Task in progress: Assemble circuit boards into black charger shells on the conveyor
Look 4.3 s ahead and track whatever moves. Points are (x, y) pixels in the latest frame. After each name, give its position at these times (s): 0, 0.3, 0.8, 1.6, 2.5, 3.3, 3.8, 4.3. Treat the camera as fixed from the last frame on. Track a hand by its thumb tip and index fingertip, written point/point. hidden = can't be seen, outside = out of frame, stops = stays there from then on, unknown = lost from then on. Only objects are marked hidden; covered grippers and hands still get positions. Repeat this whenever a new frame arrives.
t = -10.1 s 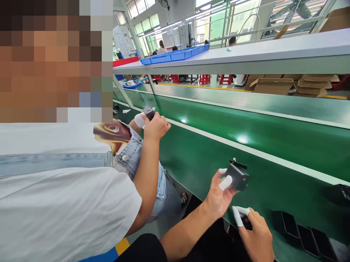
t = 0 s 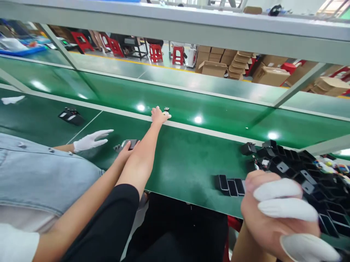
circuit board with plug cap: (166, 112) (165, 111) (220, 196) (248, 209) (195, 180) (196, 186) (198, 190) (186, 183)
black charger shell: (222, 183) (222, 183) (222, 183) (218, 180) (184, 171) stops
left hand: (172, 109)/(163, 106) (170, 112)/(162, 110) (218, 202)/(210, 191) (221, 188)/(220, 174) (190, 188)/(191, 182) (192, 192)/(194, 182) (197, 202)/(192, 181) (181, 182)/(190, 187)

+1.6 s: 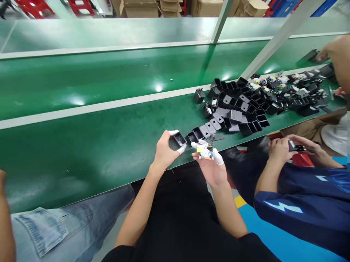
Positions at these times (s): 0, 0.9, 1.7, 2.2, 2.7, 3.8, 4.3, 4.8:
circuit board with plug cap: (206, 150) (151, 155) (156, 158) (159, 161) (147, 161) (175, 157) (160, 176) (155, 175)
black charger shell: (178, 140) (124, 155) (124, 155) (124, 155) (124, 155) (128, 162) (119, 179) (119, 182)
left hand: (183, 145)/(178, 134) (143, 167)/(146, 159) (155, 166)/(146, 158) (161, 172)/(146, 158) (137, 164)/(152, 162) (150, 165)/(138, 149) (152, 181)/(138, 158) (152, 181)/(143, 161)
right hand: (212, 148)/(201, 144) (156, 156)/(151, 167) (156, 164)/(157, 151) (160, 167)/(164, 158) (156, 170)/(155, 155) (171, 171)/(171, 148) (157, 199)/(156, 163) (152, 196)/(149, 168)

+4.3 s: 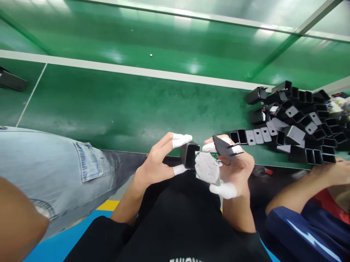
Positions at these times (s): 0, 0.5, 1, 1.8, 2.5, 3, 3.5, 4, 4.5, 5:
circuit board with plug cap: (209, 165) (201, 162) (199, 160) (194, 147) (198, 144) (184, 123) (183, 127) (188, 127) (193, 129) (198, 132)
black charger shell: (189, 155) (190, 158) (190, 158) (189, 150) (190, 151) (192, 141) (194, 140) (196, 141) (195, 150) (195, 146)
left hand: (189, 164)/(191, 138) (190, 164)/(195, 144) (191, 166)/(194, 145) (196, 166)/(191, 138) (198, 168)/(192, 138) (187, 153)/(181, 129) (188, 144)/(185, 130) (191, 144)/(186, 134) (193, 158)/(188, 134) (192, 159)/(184, 137)
right hand: (208, 188)/(214, 152) (193, 180)/(207, 154) (192, 175)/(202, 150) (195, 166)/(201, 151) (195, 163)/(198, 161) (196, 150)/(199, 131) (201, 140)/(198, 132) (201, 139)/(198, 135) (192, 151)/(197, 142) (203, 151)/(205, 142)

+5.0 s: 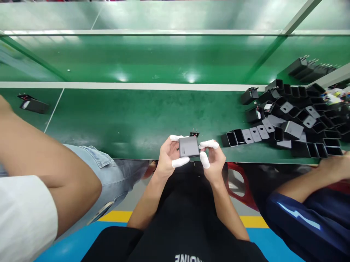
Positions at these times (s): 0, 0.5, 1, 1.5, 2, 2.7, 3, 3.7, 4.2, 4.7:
circuit board with plug cap: (194, 135) (200, 156) (198, 138) hidden hidden hidden hidden (170, 121) (169, 120) (165, 114)
black charger shell: (189, 146) (196, 169) (193, 146) (191, 143) (191, 145) (191, 146) (190, 148) (168, 128) (167, 128) (164, 121)
left hand: (190, 159)/(182, 140) (186, 174)/(191, 158) (191, 156)/(187, 140) (189, 151)/(185, 138) (190, 153)/(185, 140) (181, 146)/(188, 143) (180, 147)/(187, 140) (171, 132)/(172, 130) (170, 133)/(169, 130) (124, 120)/(127, 120)
right hand: (200, 151)/(202, 143) (199, 184)/(208, 156) (196, 156)/(200, 147) (195, 150)/(200, 147) (194, 149)/(204, 146) (194, 135)/(195, 142) (193, 138)/(191, 141) (198, 138)/(196, 136) (200, 138)/(197, 138) (201, 138)/(197, 141)

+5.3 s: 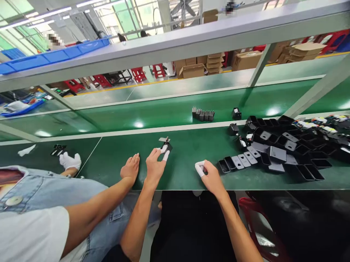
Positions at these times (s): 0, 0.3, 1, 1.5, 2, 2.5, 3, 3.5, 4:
circuit board with plug cap: (165, 142) (169, 148) (169, 155) (175, 158) (176, 159) (173, 158) (177, 164) stops
black charger shell: (166, 148) (169, 153) (170, 166) (169, 164) (170, 164) (174, 167) stops
left hand: (153, 155)/(154, 155) (172, 155)/(170, 156) (163, 166)/(164, 164) (165, 173)/(168, 163) (165, 174)/(169, 165) (169, 167)/(171, 167) (177, 172)/(174, 169) (176, 172)/(177, 171) (176, 171)/(177, 170)

